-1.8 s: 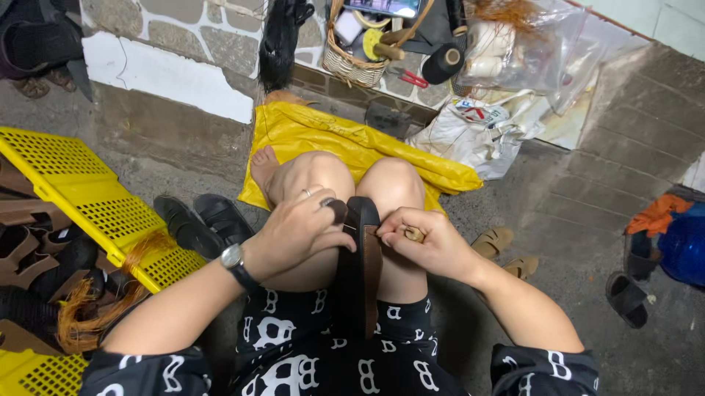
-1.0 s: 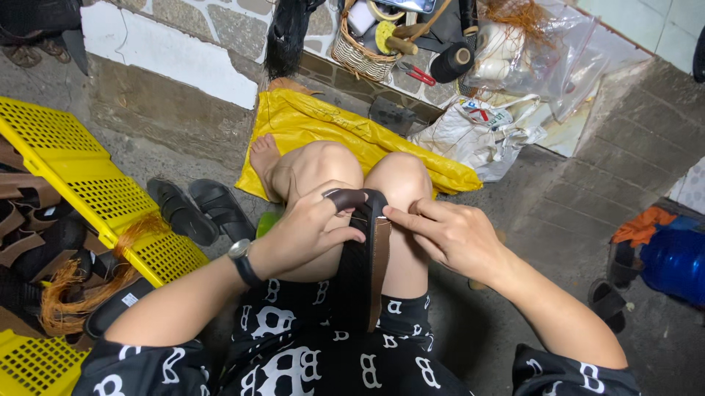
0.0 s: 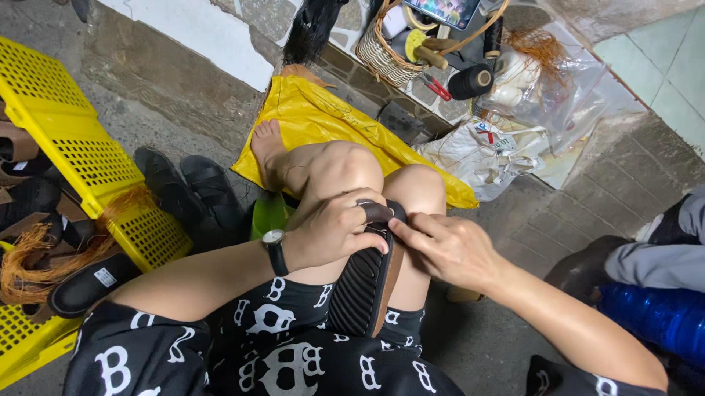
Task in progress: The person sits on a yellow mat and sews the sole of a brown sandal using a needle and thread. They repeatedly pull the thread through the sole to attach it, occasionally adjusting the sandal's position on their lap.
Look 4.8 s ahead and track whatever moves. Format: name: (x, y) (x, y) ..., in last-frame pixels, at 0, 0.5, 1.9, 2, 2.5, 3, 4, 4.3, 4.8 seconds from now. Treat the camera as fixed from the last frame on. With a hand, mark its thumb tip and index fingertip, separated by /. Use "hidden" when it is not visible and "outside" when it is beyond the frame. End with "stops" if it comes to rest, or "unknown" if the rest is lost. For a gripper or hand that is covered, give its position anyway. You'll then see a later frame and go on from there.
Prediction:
brown sandal with black sole: (367, 273) (371, 279) (394, 280) (392, 280) (389, 276) (383, 276) (384, 273) (388, 275) (381, 275)
wooden-handled sewing awl: hidden hidden (421, 254) (420, 269) hidden hidden (431, 247) hidden hidden
strand of orange thread: (303, 176) (373, 243) (345, 227) (434, 238) (456, 240) (380, 234) (379, 223) (335, 208) (385, 229)
left hand: (390, 247)/(390, 217) (378, 256)/(366, 237) (412, 262)/(403, 255) (411, 264)/(403, 257) (399, 269)/(388, 258) (386, 257)/(350, 238) (373, 234)/(344, 206) (264, 139)/(255, 130) (389, 257)/(395, 220)
right hand: (415, 242)/(393, 227) (414, 246)/(405, 232) (437, 267)/(426, 259) (436, 276)/(423, 272) (566, 253)/(528, 281) (430, 253)/(409, 229) (415, 231)/(404, 228) (434, 254)/(414, 234) (434, 256)/(408, 237)

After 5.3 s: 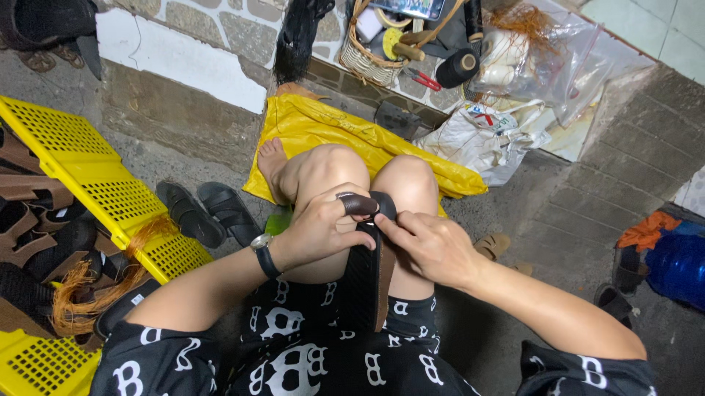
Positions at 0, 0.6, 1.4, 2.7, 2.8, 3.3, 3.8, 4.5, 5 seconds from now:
wooden-handled sewing awl: hidden (386, 228) hidden (454, 333) (460, 315) (487, 245) (505, 194) hidden hidden
red thread snips: (424, 80) (424, 80) (424, 80) (424, 80) (424, 80) (424, 80) (424, 80) (411, 96) (461, 173)
strand of orange thread: (363, 222) (367, 224) (420, 231) (400, 295) (404, 300) (420, 260) (344, 197) (439, 211) (392, 198)
left hand: (379, 243)/(376, 210) (354, 223)/(361, 216) (395, 241)/(394, 211) (364, 230)/(345, 220) (367, 239)/(352, 236) (367, 242)/(343, 226) (319, 153)/(296, 127) (422, 210)/(425, 209) (382, 216)/(384, 214)
right hand: (401, 238)/(379, 222) (397, 237)/(391, 222) (485, 261)/(454, 231) (428, 329)/(418, 320) (433, 330)/(424, 319) (464, 291)/(450, 287) (485, 187)/(488, 176) (416, 110)/(415, 99) (469, 171)/(479, 159)

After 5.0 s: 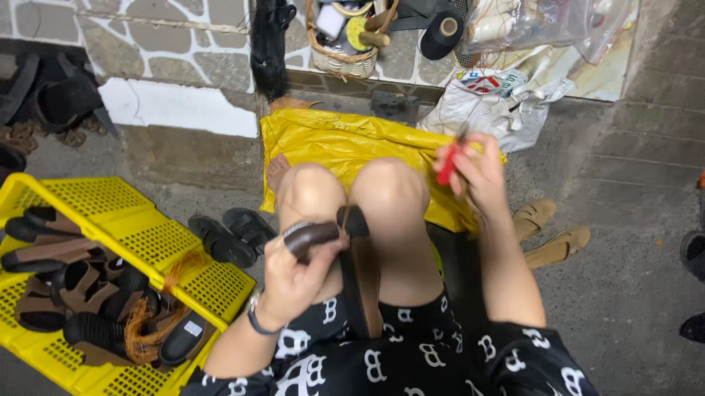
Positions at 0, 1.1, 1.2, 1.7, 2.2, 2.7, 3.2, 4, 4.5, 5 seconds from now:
brown sandal with black sole: (360, 273) (359, 302) (357, 302) (355, 291) (355, 291) (346, 295) (341, 308) (336, 279) (281, 249) (251, 208)
wooden-handled sewing awl: hidden (408, 254) (406, 254) (419, 256) (442, 249) hidden hidden (528, 284) (523, 267) hidden
red thread snips: (451, 157) (380, 251) (379, 251) (388, 250) (415, 240) (353, 253) (352, 252) (517, 273) (512, 255) (496, 181)
strand of orange thread: (347, 217) (351, 246) (353, 245) (298, 247) (282, 251) (334, 262) hidden hidden hidden hidden
left hand: (340, 238)/(341, 236) (348, 255)/(349, 252) (349, 254)/(351, 254) (278, 246)/(286, 252) (236, 223)/(210, 222) (324, 260)/(324, 259) (200, 270)/(213, 276) (333, 320)/(302, 267) (248, 270)/(261, 248) (221, 229)/(234, 235)
right hand: (460, 152)/(470, 136) (372, 250)/(371, 230) (371, 249)/(368, 231) (380, 251)/(382, 228) (405, 240)/(408, 217) (361, 237)/(367, 234) (352, 250)/(350, 235) (498, 264)/(503, 264) (495, 249)/(499, 244) (486, 187)/(497, 167)

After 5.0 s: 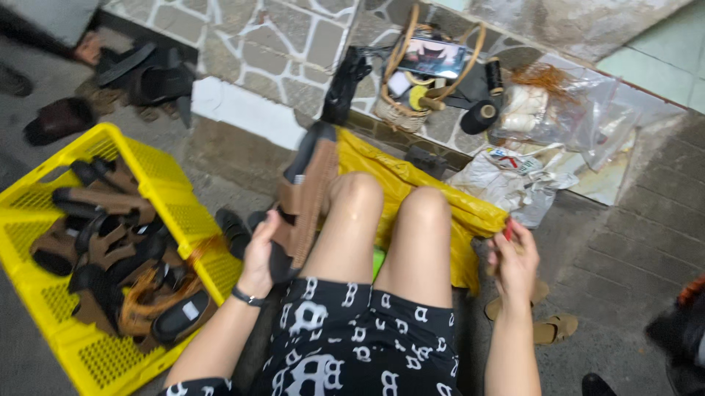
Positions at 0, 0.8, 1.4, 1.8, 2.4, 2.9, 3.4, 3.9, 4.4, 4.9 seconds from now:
brown sandal with black sole: (303, 200) outside hidden hidden hidden hidden hidden hidden hidden hidden
brown sandal with black sole: (183, 317) (183, 317) (189, 319) (193, 321) (257, 303) (365, 273) (406, 260) (379, 257) (388, 262) (385, 264)
wooden-handled sewing awl: hidden hidden hidden (510, 248) (507, 288) (400, 341) (444, 302) (406, 283) (422, 343) (413, 339)
red thread snips: (508, 231) (441, 126) (443, 119) stops
left hand: (276, 209)/(282, 219) (302, 1)/(291, 12) (202, 208)/(200, 220) (178, 325)/(156, 338) unknown
right hand: (498, 234)/(509, 221) (435, 143)/(448, 124) (506, 211)/(511, 204) (498, 227)/(497, 215) (502, 256)/(505, 248) (372, 336)/(380, 305) (416, 292)/(433, 272) (392, 277)/(392, 257) (401, 350)/(413, 313) (404, 345)/(388, 324)

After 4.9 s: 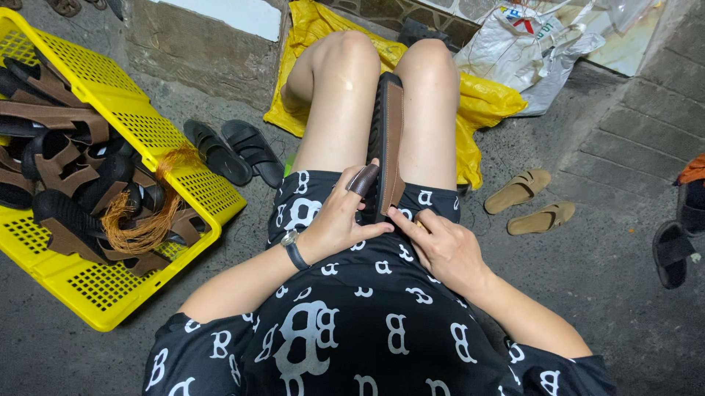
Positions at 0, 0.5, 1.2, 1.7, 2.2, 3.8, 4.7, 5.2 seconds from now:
wooden-handled sewing awl: (421, 225) (425, 225) (410, 221) (428, 232) (428, 232) (428, 232) (405, 215) (508, 222)
strand of orange thread: hidden hidden hidden hidden hidden (434, 181) (338, 195) (379, 209)
left hand: (393, 230)/(377, 159) (391, 226)/(384, 162) (334, 210)/(335, 196) (167, 224)/(159, 228) (202, 162)/(197, 159) (72, 123)/(48, 118) (287, 179)/(299, 155) (379, 223)/(374, 208)
right hand: (411, 233)/(393, 213) (424, 228)/(400, 205) (418, 228)/(416, 197) (466, 210)/(461, 197) (475, 217)/(471, 210) (551, 199)/(551, 198) (395, 223)/(399, 211) (410, 225)/(402, 210)

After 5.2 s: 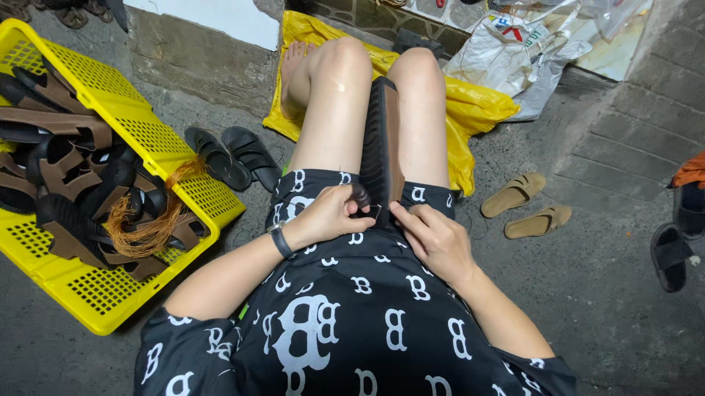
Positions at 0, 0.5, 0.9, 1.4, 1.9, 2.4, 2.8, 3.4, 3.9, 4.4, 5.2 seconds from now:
wooden-handled sewing awl: (498, 221) (592, 226) (662, 231) (544, 224) (419, 216) hidden hidden hidden hidden (424, 221) (586, 243)
strand of orange thread: (372, 209) (399, 215) (354, 199) (352, 203) (364, 204) (369, 200) (366, 196) (371, 210) (347, 202) (322, 192) (486, 213)
left hand: (372, 222)/(368, 208) (350, 208)/(350, 203) (227, 160)/(223, 155) (161, 139)/(123, 110) (380, 223)/(370, 179) (383, 214)/(377, 179) (383, 216)/(375, 179) (366, 212)/(373, 199) (383, 206)/(377, 206) (387, 222)/(380, 223) (380, 224)/(367, 185)

